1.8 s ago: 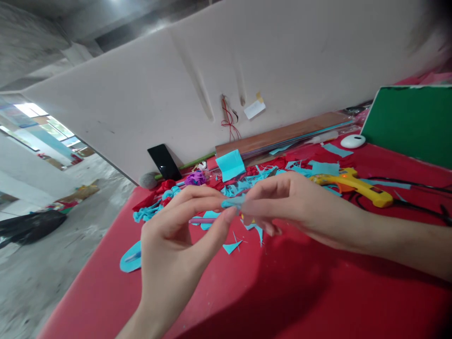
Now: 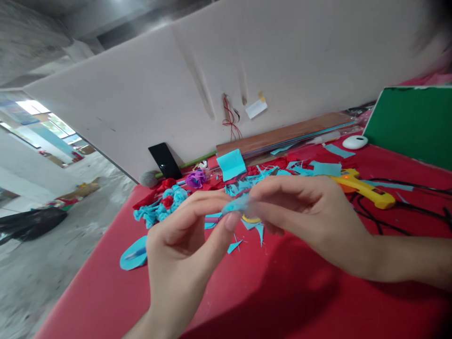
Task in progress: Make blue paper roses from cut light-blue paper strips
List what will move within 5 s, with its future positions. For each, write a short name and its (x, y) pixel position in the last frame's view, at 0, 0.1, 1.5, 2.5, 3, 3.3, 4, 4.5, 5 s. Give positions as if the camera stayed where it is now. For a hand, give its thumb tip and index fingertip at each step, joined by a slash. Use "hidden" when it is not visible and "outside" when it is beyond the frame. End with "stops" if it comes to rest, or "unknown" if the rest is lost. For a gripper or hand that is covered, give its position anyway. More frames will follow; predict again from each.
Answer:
light-blue paper petals: (237, 204) (237, 204) (237, 210) (233, 225) (234, 225) (235, 222) (227, 210) (233, 213) (233, 217)
left hand: (231, 214)/(239, 207) (230, 212)/(237, 206) (231, 222)/(239, 216) (236, 247)/(252, 227) (244, 230)/(253, 237) (241, 222)/(236, 244) (236, 236)/(243, 216) (232, 226)/(245, 214) (240, 230)/(251, 228)
right hand: (250, 210)/(253, 214) (249, 211)/(253, 217) (250, 212)/(251, 216) (275, 230)/(259, 223) (328, 265)/(265, 247) (316, 259)/(259, 244) (268, 219)/(244, 210) (253, 227)/(259, 240) (251, 233)/(254, 245)

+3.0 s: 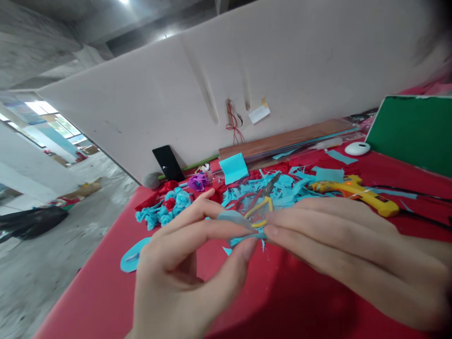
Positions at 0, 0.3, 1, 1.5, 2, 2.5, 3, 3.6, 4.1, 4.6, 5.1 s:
light-blue paper petals: (241, 229) (241, 226) (234, 214) (240, 218) (239, 221) (235, 210) (235, 217) (242, 239) (237, 206) (240, 210) (243, 213)
left hand: (251, 234)/(260, 241) (247, 227)/(242, 248) (242, 240)/(250, 221) (238, 230)/(252, 219) (246, 234)/(257, 232) (238, 220)/(245, 223) (241, 225)/(254, 231) (242, 246)/(268, 249) (226, 214)/(242, 210) (243, 223)/(241, 191) (237, 214)/(255, 205)
right hand: (334, 271)/(271, 252) (324, 264)/(265, 249) (274, 224)/(250, 215) (260, 231)/(265, 245) (257, 237)/(260, 249) (252, 222)/(254, 231) (254, 236)/(253, 234) (261, 246)/(274, 263) (260, 221)/(263, 234) (257, 223)/(258, 228) (258, 219)/(262, 224)

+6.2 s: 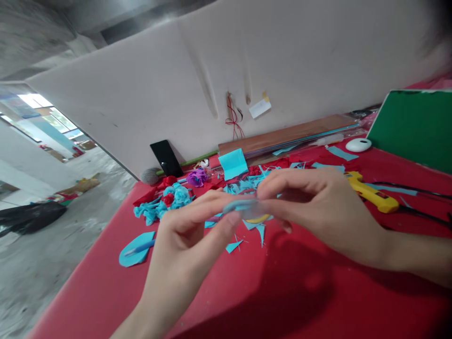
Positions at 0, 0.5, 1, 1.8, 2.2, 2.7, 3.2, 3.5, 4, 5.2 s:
light-blue paper petals: (242, 207) (254, 232) (253, 231) (246, 220) (249, 215) (249, 219) (250, 225) (249, 221) (242, 221) (252, 217)
left hand: (241, 214)/(256, 201) (250, 234)/(277, 231) (255, 230)/(280, 232) (250, 233)/(276, 225) (248, 229)/(276, 218) (244, 219)/(266, 218) (248, 229)/(266, 234) (251, 227)/(260, 233) (249, 223)/(258, 226) (250, 230)/(257, 216)
right hand: (255, 211)/(259, 214) (309, 230)/(279, 220) (280, 231)/(274, 238) (256, 222)/(259, 225) (258, 220)/(257, 225) (258, 231)/(270, 237) (255, 232)/(268, 247) (253, 223)/(272, 241) (256, 245)/(257, 237) (261, 230)/(258, 232)

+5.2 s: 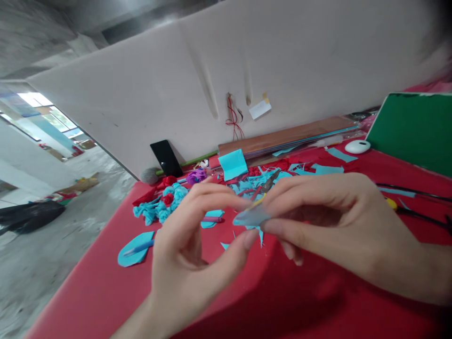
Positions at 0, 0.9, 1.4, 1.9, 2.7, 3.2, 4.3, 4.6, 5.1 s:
light-blue paper petals: (251, 218) (251, 228) (249, 232) (251, 229) (253, 241) (249, 239) (244, 244) (243, 252) (242, 277)
right hand: (261, 230)/(258, 233) (265, 228)/(269, 242) (262, 239)/(261, 249) (261, 236)/(262, 244) (267, 241)/(268, 254) (265, 235)/(264, 245) (260, 244)/(250, 256) (261, 254)/(257, 266) (269, 274)/(266, 293)

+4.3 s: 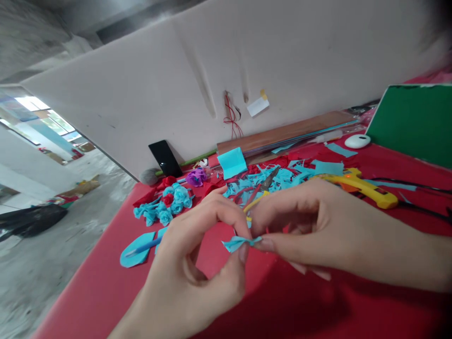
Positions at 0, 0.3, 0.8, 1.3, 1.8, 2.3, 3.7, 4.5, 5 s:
light-blue paper petals: (242, 243) (241, 251) (240, 277) (236, 279) (243, 250) (260, 253) hidden (261, 248) (258, 249)
left hand: (237, 245)/(249, 244) (234, 255)/(250, 259) (233, 273)/(258, 285) (234, 268)/(247, 279) (233, 246)/(247, 242) (246, 251)/(254, 254) (258, 269)/(260, 234) (257, 256)/(268, 233) (267, 249)/(274, 237)
right hand: (258, 242)/(248, 255) (258, 253)/(255, 265) (267, 273)/(264, 292) (255, 280)/(254, 312) (258, 257)/(262, 266) (277, 238)/(270, 247) unknown

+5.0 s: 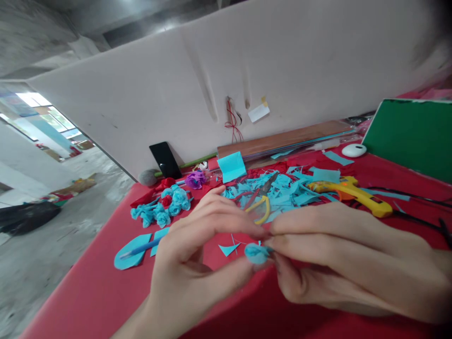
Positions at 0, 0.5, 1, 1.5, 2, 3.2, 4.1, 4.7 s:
light-blue paper petals: (257, 252) (258, 252) (257, 245) (257, 244) (255, 246) (242, 215) (238, 208) (240, 211)
left hand: (265, 253)/(272, 242) (260, 257)/(271, 241) (258, 248)/(268, 244) (267, 256)/(262, 253) (270, 252)/(268, 246) (246, 224)/(250, 224) (243, 218)/(243, 225) (244, 219)/(247, 230)
right hand: (272, 231)/(273, 251) (275, 239)/(273, 252) (278, 236)/(281, 254) (280, 232)/(284, 263) (268, 253)/(294, 273) (246, 223)/(256, 241) (246, 218)/(252, 238) (245, 229)/(252, 243)

